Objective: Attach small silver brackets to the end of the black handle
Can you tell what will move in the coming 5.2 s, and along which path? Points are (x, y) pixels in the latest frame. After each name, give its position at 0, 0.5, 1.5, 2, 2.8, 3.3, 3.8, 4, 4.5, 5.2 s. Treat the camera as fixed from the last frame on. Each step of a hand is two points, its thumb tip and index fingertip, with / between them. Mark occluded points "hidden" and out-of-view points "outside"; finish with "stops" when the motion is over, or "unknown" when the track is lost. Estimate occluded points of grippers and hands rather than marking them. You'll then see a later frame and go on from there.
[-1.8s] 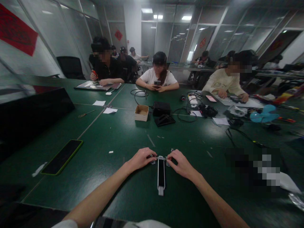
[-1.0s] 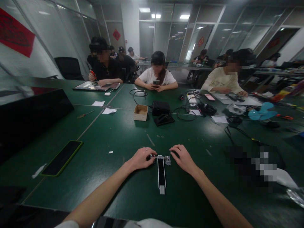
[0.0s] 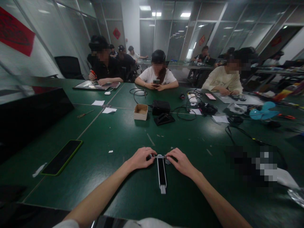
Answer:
left hand: (154, 158)/(156, 155) (154, 158)/(156, 156) (153, 157)/(156, 155) (159, 160)/(160, 155) (149, 153)/(150, 152) (152, 158)/(153, 157) stops
right hand: (168, 158)/(166, 158) (170, 155)/(167, 155) (174, 151)/(172, 149) (169, 153)/(167, 156) (168, 154)/(166, 155) (168, 158)/(168, 159) stops

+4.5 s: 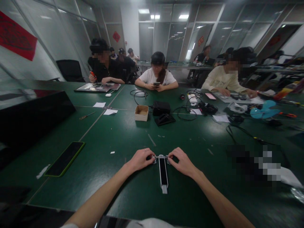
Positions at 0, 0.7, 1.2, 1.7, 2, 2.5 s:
right hand: (169, 158)/(169, 159) (169, 158)/(169, 159) (169, 158)/(169, 159) (169, 158)/(168, 159) (170, 157)/(168, 154) (163, 175)/(161, 170)

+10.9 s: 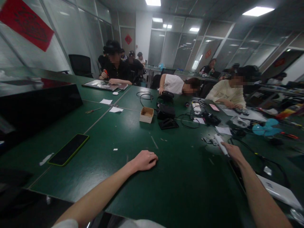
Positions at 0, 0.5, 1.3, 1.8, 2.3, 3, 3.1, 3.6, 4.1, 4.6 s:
black handle with silver frame: (221, 145) (218, 146) (164, 175) (158, 173) stops
bunch of small silver screws, nuts and plates: (209, 141) (209, 141) (209, 141) (209, 141) (206, 137) (195, 134) (194, 134) (180, 160) (179, 163) (179, 163)
right hand: (222, 142)/(222, 146) (219, 143)/(214, 147) (167, 165)/(166, 159) (177, 154)/(176, 150) (205, 134)/(218, 135) (193, 137)/(193, 132) (192, 138)/(192, 133) (175, 159)/(175, 149) (191, 135)/(195, 131) (186, 138)/(187, 133)

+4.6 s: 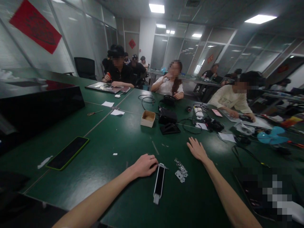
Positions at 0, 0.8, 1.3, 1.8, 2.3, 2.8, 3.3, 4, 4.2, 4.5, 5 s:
right hand: (188, 144)/(189, 138) (189, 168)/(189, 156) (215, 165)/(224, 161) (224, 182)/(235, 180) (209, 166)/(216, 159) (217, 171)/(227, 168) (219, 173)/(230, 169) (221, 173)/(233, 168) (223, 170)/(233, 166) (224, 175)/(234, 170) (222, 174)/(232, 170)

